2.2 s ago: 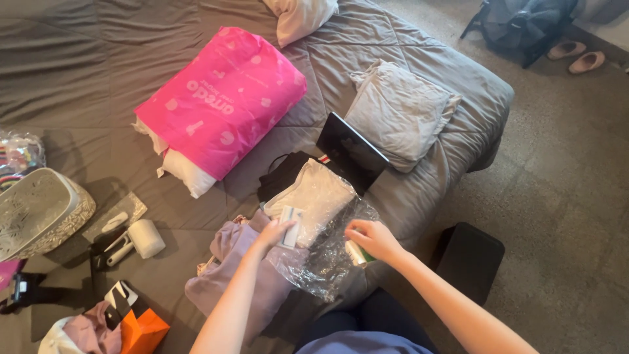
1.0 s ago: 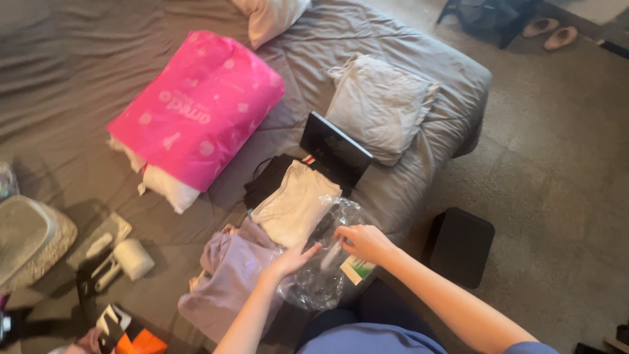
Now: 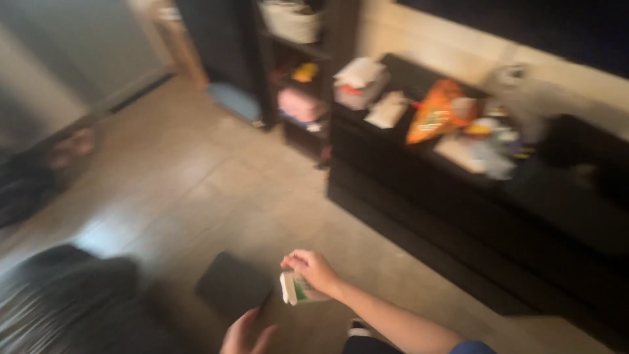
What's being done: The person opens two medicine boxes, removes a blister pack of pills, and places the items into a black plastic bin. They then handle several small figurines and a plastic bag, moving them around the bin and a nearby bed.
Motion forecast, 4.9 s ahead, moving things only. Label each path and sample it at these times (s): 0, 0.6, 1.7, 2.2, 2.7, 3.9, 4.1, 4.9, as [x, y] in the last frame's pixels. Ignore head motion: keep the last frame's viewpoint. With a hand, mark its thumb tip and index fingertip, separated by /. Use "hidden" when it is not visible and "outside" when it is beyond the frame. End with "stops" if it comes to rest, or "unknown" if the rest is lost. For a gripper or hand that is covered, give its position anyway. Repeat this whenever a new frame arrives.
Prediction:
green and white medicine box: [300, 288] [397, 162] [433, 118] stops
small clear bag of purple items: hidden [614, 153] [591, 167] outside outside [566, 99] [564, 97] [615, 93]
black USB cable: hidden hidden hidden hidden hidden [580, 192] [603, 167] [586, 151]
left hand: [299, 316]/[280, 294] [402, 180]/[393, 173] [497, 131]/[494, 120] [624, 129]/[622, 107] [617, 115]/[613, 112] [566, 107]/[544, 99] [564, 104]/[542, 98] [606, 102]/[586, 93]
right hand: [287, 257]/[284, 266] [490, 185]/[474, 185] [579, 184]/[596, 165] outside/[619, 133] outside/[623, 143] [589, 203]/[589, 188] [604, 175]/[599, 167] [594, 160]/[584, 152]

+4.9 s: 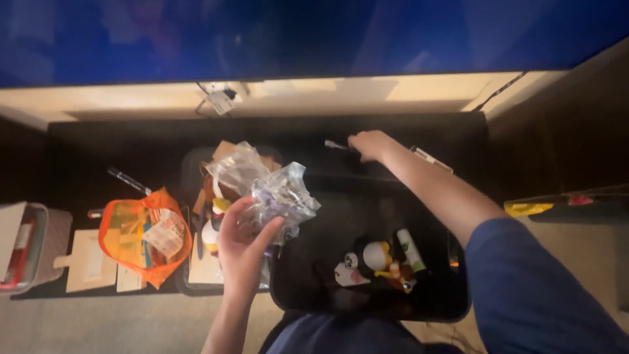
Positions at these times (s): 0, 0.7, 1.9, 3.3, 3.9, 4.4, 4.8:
small clear bag of purple items: [282, 200] [289, 192] [222, 233] [229, 236] [225, 238] [223, 247] [185, 252]
panda figurine: [371, 256] [359, 260] [309, 209] [314, 220] [314, 220] [314, 220] hidden
red and white gift tag: [351, 275] [351, 275] [351, 275] [351, 275] [338, 287] [339, 272] [286, 247]
small dark bottle: [322, 271] [322, 271] [322, 271] [322, 271] [319, 269] [308, 246] [253, 203]
left hand: [279, 222]/[256, 202] [292, 213]/[265, 193] [224, 257]/[200, 245] [232, 261]/[208, 248] [226, 262]/[203, 249] [226, 261]/[206, 247] [192, 272]/[156, 256]
right hand: [363, 160]/[353, 149] [351, 267]/[351, 237] [309, 208]/[311, 194] [334, 256]/[326, 252] [318, 284]/[334, 274] [304, 264]/[304, 242] [255, 218]/[259, 206]

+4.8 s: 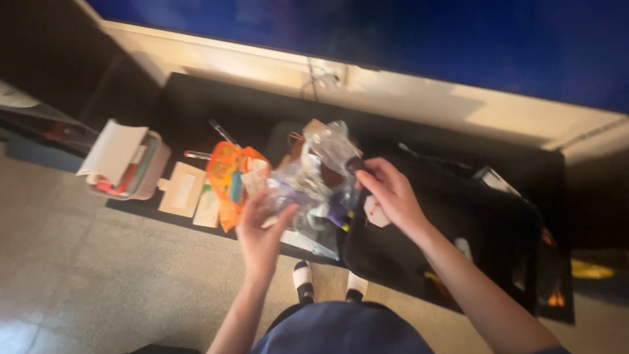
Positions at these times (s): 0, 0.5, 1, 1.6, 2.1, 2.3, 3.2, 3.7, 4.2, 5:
small clear bag of purple items: [293, 190] [187, 138] [205, 141] [210, 139] stops
red and white gift tag: [376, 211] [259, 148] [245, 142] [256, 164] [335, 198] [354, 205] [383, 206] [386, 224] [410, 226] [547, 248]
small dark bottle: [356, 166] [252, 135] stops
left hand: [297, 207]/[268, 187] [186, 151]/[161, 148] [204, 154]/[185, 148] [257, 170]/[255, 155] [320, 189]/[325, 177] [336, 194]/[340, 183] [358, 205]/[359, 193] [347, 205]/[364, 197] [390, 223]/[391, 202] [443, 217]/[445, 214]
right hand: [358, 177]/[358, 170] [255, 141]/[253, 128] [248, 146]/[246, 127] [273, 169]/[270, 142] [337, 213]/[336, 198] [348, 219]/[351, 207] [387, 223]/[402, 205] [403, 241]/[401, 250] [441, 246]/[441, 241] [565, 258]/[578, 248]

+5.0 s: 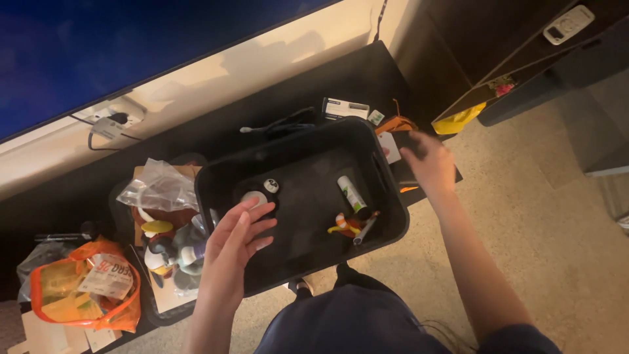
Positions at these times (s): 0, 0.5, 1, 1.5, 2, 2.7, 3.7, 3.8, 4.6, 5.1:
red and white gift tag: [389, 148] [375, 163] [375, 163] [375, 163] [375, 163] [375, 163] hidden hidden hidden hidden
white and green glue stick: [352, 195] [346, 186] [397, 110] hidden hidden hidden hidden hidden hidden hidden
orange and white figurine: [348, 226] [348, 226] [348, 226] [355, 219] [305, 206] [239, 211] [270, 227] [270, 229] [268, 214] [258, 220]
gray pen: [365, 230] [365, 230] [365, 230] [365, 230] [365, 230] [297, 209] hidden hidden hidden hidden
left hand: [245, 214]/[260, 200] [232, 221]/[244, 209] [293, 223]/[289, 207] [338, 234]/[344, 222] [296, 208]/[300, 202] [242, 233]/[246, 211] [268, 237]/[267, 218] [272, 241]/[265, 218] [271, 210]/[263, 206] [259, 215]/[262, 208]
right hand: [404, 148]/[409, 132] [350, 209]/[346, 185] [393, 142]/[401, 107] [372, 158]/[370, 152] [344, 210]/[346, 205] [316, 204]/[309, 193] [384, 175]/[380, 171] [379, 167]/[378, 166] [376, 172]/[379, 172] [401, 134]/[413, 122]

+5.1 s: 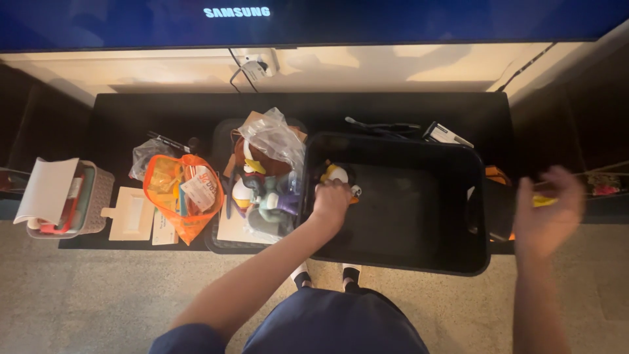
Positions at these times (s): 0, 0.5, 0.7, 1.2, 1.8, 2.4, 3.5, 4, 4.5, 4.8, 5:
orange and white figurine: [350, 199] [330, 202] [328, 202] [332, 198] stops
gray and purple figurine: [278, 203] [278, 203] [278, 203] [267, 208] [265, 184] [349, 224] [331, 231] [336, 233] [341, 236] [344, 237] [346, 239]
panda figurine with yellow hat: [247, 188] [247, 188] [251, 182] [249, 185] [235, 170] [232, 169] [275, 167] [359, 223] [346, 215] stops
left hand: [336, 197]/[340, 193] [285, 189]/[261, 143] [269, 218]/[246, 154] [256, 211]/[238, 158] [249, 190]/[221, 153] [246, 187]/[212, 157] [283, 198]/[259, 148] [335, 235]/[355, 214] [335, 217]/[336, 211] [331, 219]/[332, 213] [327, 218]/[335, 203]
right hand: [524, 180]/[546, 173] [344, 209]/[343, 191] [339, 209]/[339, 199] [260, 214]/[251, 179] [254, 196]/[258, 161] [347, 217]/[353, 205] [333, 238]/[349, 225] [371, 190]/[363, 190] [339, 223]/[339, 200] [336, 228]/[334, 203] [340, 221]/[344, 196]

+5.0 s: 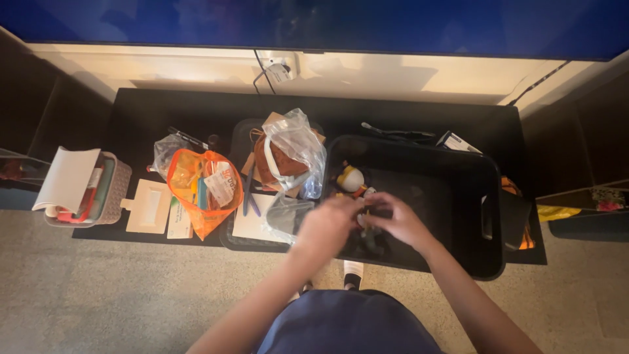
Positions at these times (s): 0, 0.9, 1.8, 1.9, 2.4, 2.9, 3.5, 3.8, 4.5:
clear bag with dark gray item: [286, 217] [277, 222] [427, 203] [429, 202] [429, 199] [435, 191] [445, 191] stops
clear bag with blue item: [300, 146] [300, 146] [300, 146] [300, 146] [304, 146] [305, 149] [352, 168] [371, 159] [419, 180]
left hand: [347, 219]/[356, 205] [256, 211]/[263, 202] [328, 168]/[332, 155] [315, 178]/[316, 163] [317, 197]/[313, 171] [306, 194]/[304, 177] [343, 192]/[345, 170] [380, 205]/[362, 201] [393, 193]/[381, 195]
right hand: [359, 223]/[362, 199] [353, 198]/[353, 185] [445, 206]/[443, 200] [446, 205]/[444, 195] [438, 202]/[450, 188] [415, 207]/[426, 180] [341, 229]/[360, 150] [398, 191]/[390, 170] [399, 230]/[419, 187]

